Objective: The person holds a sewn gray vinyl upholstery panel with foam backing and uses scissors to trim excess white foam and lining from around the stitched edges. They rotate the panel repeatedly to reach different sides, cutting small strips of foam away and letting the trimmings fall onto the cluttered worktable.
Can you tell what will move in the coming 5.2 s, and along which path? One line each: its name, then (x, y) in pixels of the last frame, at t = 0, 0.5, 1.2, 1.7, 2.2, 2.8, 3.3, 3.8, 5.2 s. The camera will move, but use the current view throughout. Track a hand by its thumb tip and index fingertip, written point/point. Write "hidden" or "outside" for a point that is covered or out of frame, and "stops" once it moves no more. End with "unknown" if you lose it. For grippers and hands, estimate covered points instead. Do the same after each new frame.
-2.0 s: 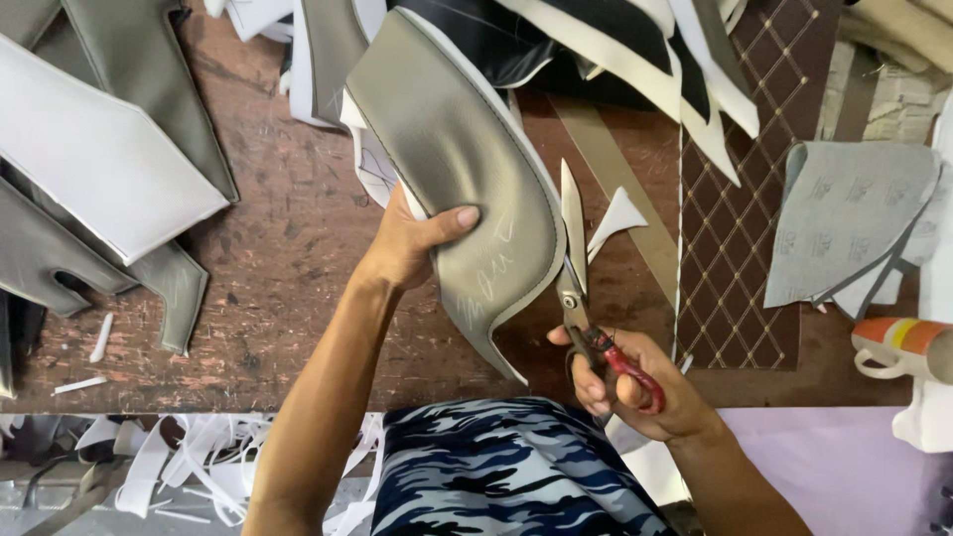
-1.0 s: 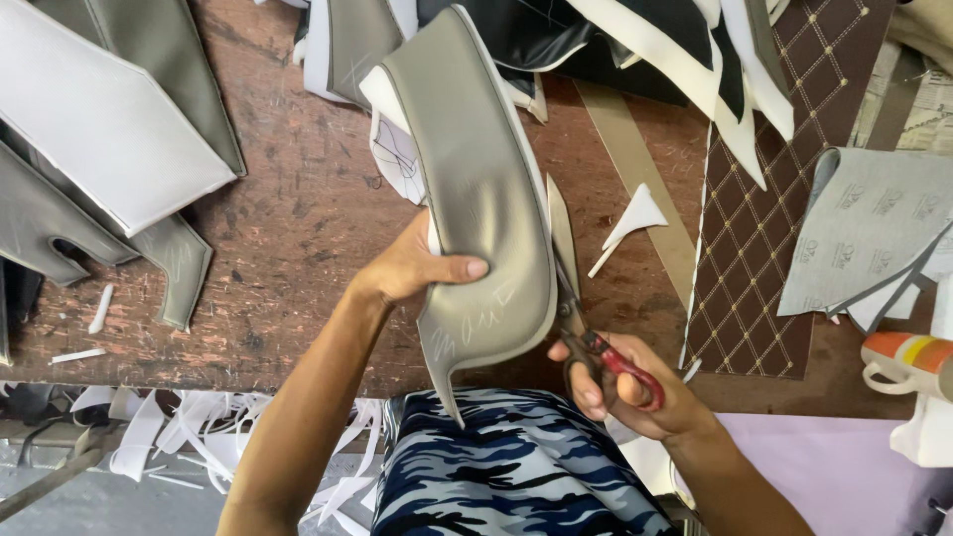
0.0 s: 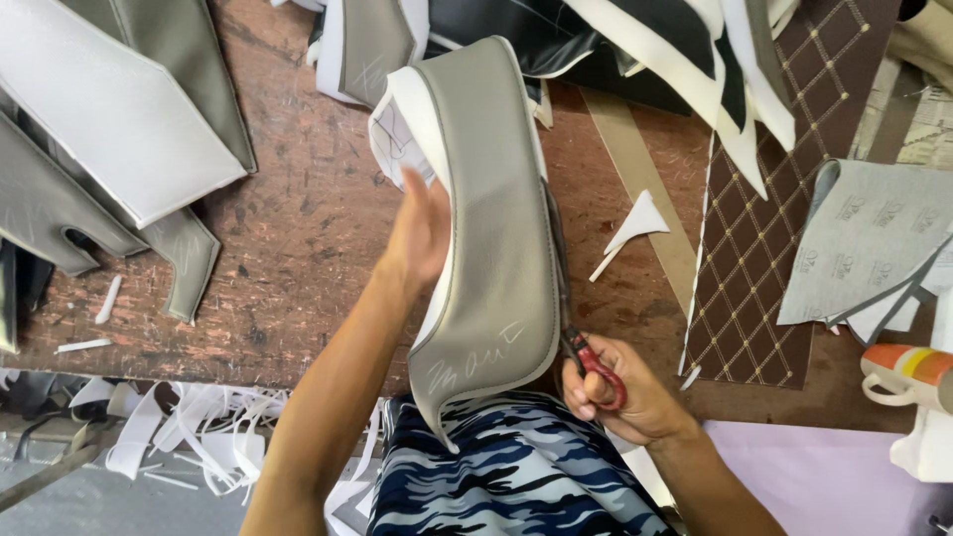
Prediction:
red-handled scissors: (566, 316) (567, 289) (598, 250) (612, 251) (603, 256) (628, 232) (640, 235) (632, 244) (641, 249)
wide curved gray vinyl panel: (488, 201) (507, 122) (543, 73) (558, 79) (584, 22) (570, 67) (564, 97) (556, 167) (491, 245)
left hand: (405, 168)/(477, 149) (489, 71)/(471, 10) (529, 90)/(527, 22) (537, 146)/(542, 60) (548, 8)/outside (556, 122)/outside (544, 179)/(588, 41) (567, 127)/outside (541, 241)/(638, 118)
right hand: (600, 384)/(571, 368) (607, 384)/(555, 356) (617, 360)/(561, 300) (626, 357)/(581, 299) (623, 372)/(570, 300) (670, 363)/(603, 317) (685, 367)/(613, 300) (675, 376)/(599, 305) (674, 384)/(612, 341)

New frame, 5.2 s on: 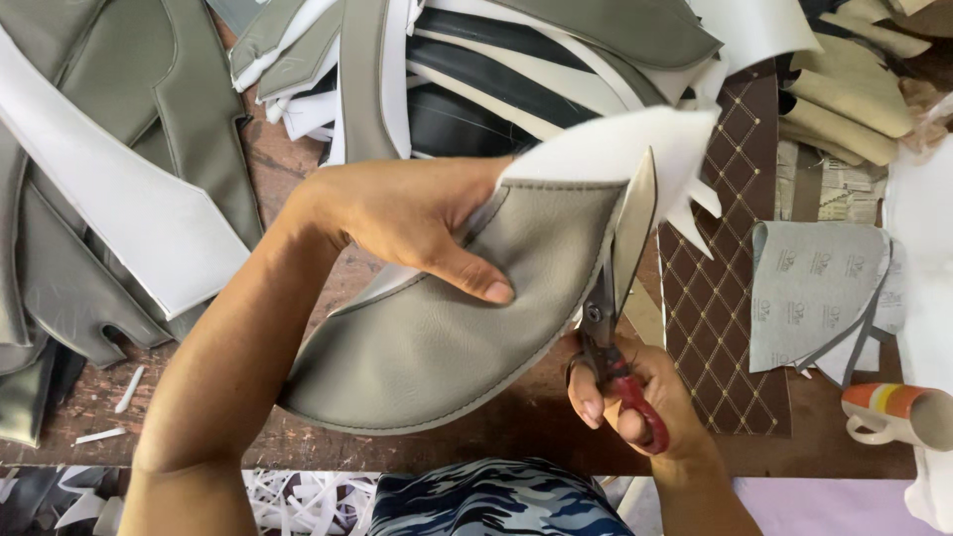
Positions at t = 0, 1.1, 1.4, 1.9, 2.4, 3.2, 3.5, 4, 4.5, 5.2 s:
red-handled scissors: (596, 311) (644, 296) (641, 277) (646, 268) (649, 272) (644, 267) (643, 279) (624, 322) (613, 316) (600, 315)
wide curved gray vinyl panel: (462, 313) (568, 235) (524, 219) (522, 246) (516, 248) (506, 242) (505, 205) (492, 153) (491, 155) (505, 194)
left hand: (499, 306)/(566, 210) (521, 258)/(623, 249) (575, 235)/(599, 256) (585, 262)/(593, 303) (569, 259)/(596, 283) (563, 262)/(574, 264) (555, 241)/(549, 230) (532, 213)/(532, 198) (525, 214)/(524, 202) (435, 147)/(493, 159)
right hand: (636, 427)/(586, 397) (603, 387)/(615, 319) (625, 391)/(599, 304) (644, 396)/(586, 301) (653, 400)/(592, 295) (642, 390)/(589, 299) (650, 399)/(594, 311) (657, 439)/(590, 346) (627, 428)/(580, 350) (580, 422)/(573, 369)

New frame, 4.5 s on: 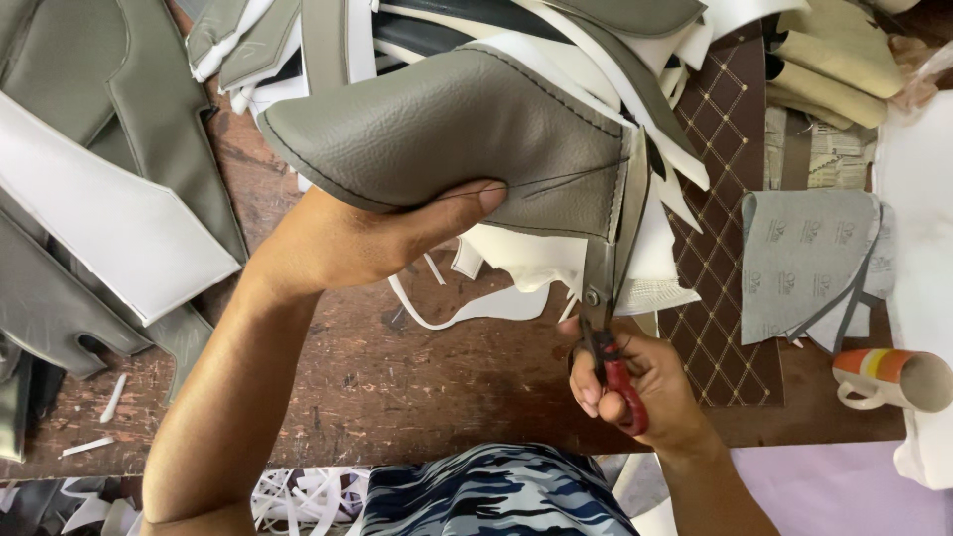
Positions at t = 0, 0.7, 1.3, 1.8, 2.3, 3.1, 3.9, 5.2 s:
red-handled scissors: (597, 296) (585, 296) (595, 302) (588, 317) (583, 359) (580, 341) (625, 306) (630, 292)
wide curved gray vinyl panel: (454, 137) (479, 176) (423, 92) (451, 91) (514, 108) (549, 105) (549, 183) (578, 166)
left hand: (494, 199)/(494, 185) (399, 131)/(467, 140) (447, 167)/(438, 113) (443, 149)/(443, 83) (471, 178)/(555, 47) (485, 193)/(542, 65) (528, 195)/(546, 158) (515, 230)/(525, 101)
right hand: (614, 410)/(566, 332) (568, 405)/(560, 351) (627, 420)/(559, 331) (613, 429)/(557, 349) (629, 466)/(556, 382) (592, 449)/(547, 357) (567, 426)/(564, 400) (601, 430)/(564, 360)

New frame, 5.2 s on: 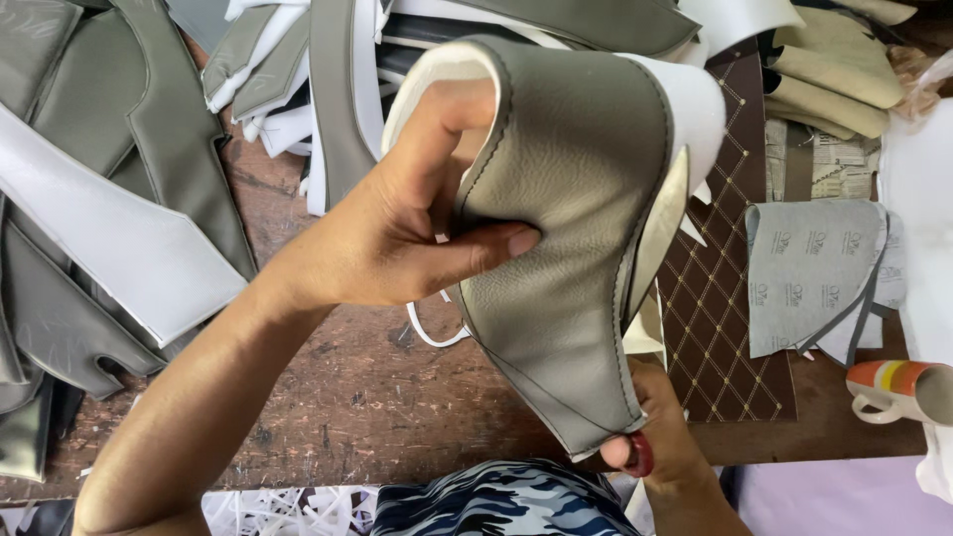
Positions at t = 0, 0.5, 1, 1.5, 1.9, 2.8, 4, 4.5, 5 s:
red-handled scissors: (633, 305) (585, 351) (604, 334) (605, 323) (614, 306) (611, 318) (605, 315) (608, 317) (627, 301)
wide curved gray vinyl panel: (573, 186) (496, 195) (526, 139) (528, 150) (560, 162) (536, 149) (536, 164) (543, 172) (561, 167)
left hand: (515, 247)/(520, 126) (378, 55)/(516, 90) (520, 203)/(547, 44) (525, 217)/(525, 31) (540, 252)/(559, 95) (533, 226)/(543, 72) (546, 241)/(495, 20) (546, 241)/(461, 36) (543, 210)/(571, 55)
right hand: (607, 445)/(569, 374) (572, 444)/(567, 370) (634, 443)/(589, 374) (621, 433)/(574, 353) (625, 423)/(586, 348) (608, 430)/(572, 340) (586, 414)/(574, 337) (600, 425)/(564, 325) (615, 419)/(581, 317)

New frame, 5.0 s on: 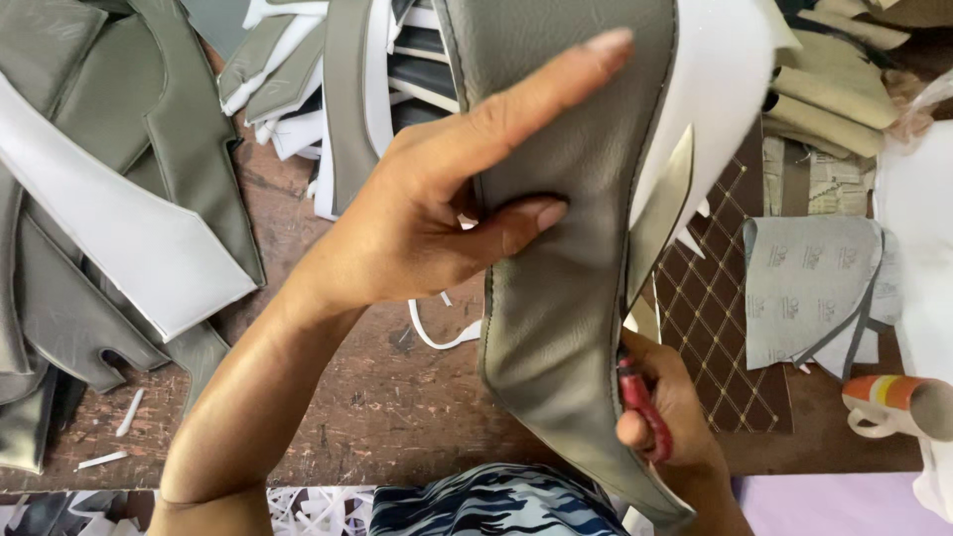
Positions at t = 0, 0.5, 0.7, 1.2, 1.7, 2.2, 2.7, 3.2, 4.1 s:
red-handled scissors: (627, 310) (615, 310) (620, 304) (589, 332) (607, 316) (612, 297) (597, 314) (616, 285) (627, 280)
wide curved gray vinyl panel: (566, 179) (564, 175) (572, 185) (537, 147) (565, 161) (571, 177) (546, 227) (573, 227) (559, 246)
left hand: (548, 218)/(577, 76) (544, 233)/(573, 86) (540, 254)/(570, 109) (515, 169)/(444, 3) (542, 193)/(480, 52) (540, 236)/(492, 117) (527, 183)/(572, 112) (536, 220)/(553, 156) (582, 219)/(604, 132)
right hand: (614, 425)/(582, 326) (598, 420)/(571, 325) (604, 417)/(569, 327) (592, 441)/(560, 349) (608, 428)/(566, 341) (591, 407)/(557, 320) (595, 425)/(557, 323) (600, 407)/(554, 302) (613, 401)/(565, 303)

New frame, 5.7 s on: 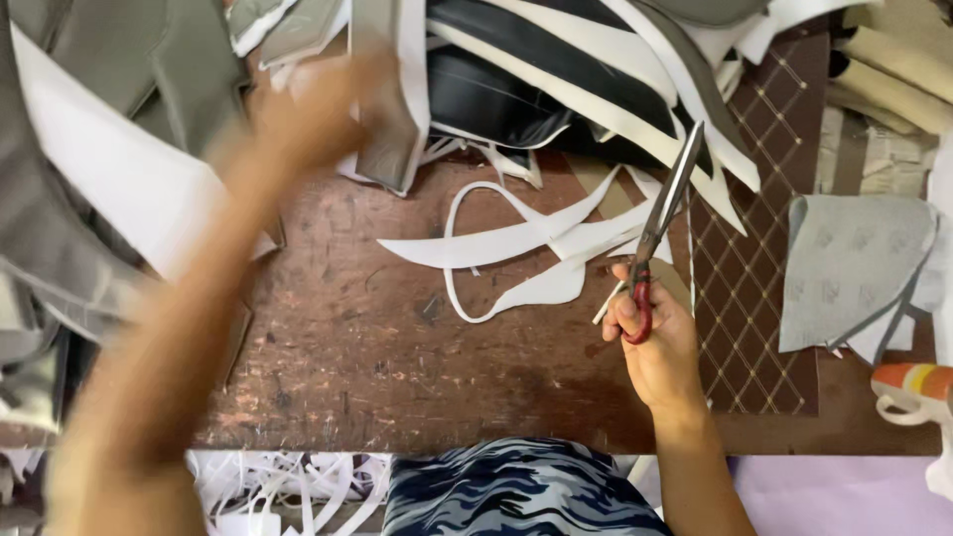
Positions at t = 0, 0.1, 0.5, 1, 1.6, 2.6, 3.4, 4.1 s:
red-handled scissors: (642, 261) (654, 267) (669, 259) (602, 203) (659, 249) (596, 236) (614, 246) (567, 290)
narrow curved gray vinyl panel: (384, 67) (384, 67) (384, 67) (384, 67) (379, 22) (480, 169) (457, 208) (431, 193)
bunch of white foam trimmings: (521, 246) (521, 246) (453, 302) hidden hidden hidden hidden hidden
left hand: (408, 129)/(379, 23) (507, 222)/(500, 132) (480, 343)/(488, 318) (90, 454)/(43, 449) (425, 112)/(337, 38) (537, 300)/(534, 274) (539, 283)/(539, 250) (507, 164)/(510, 155)
right hand: (625, 304)/(617, 276) (637, 309)/(630, 281) (640, 293)/(648, 268) (575, 246)/(584, 214) (616, 286)/(643, 263) (558, 281)/(572, 251) (575, 290)/(594, 258) (575, 356)/(550, 307)

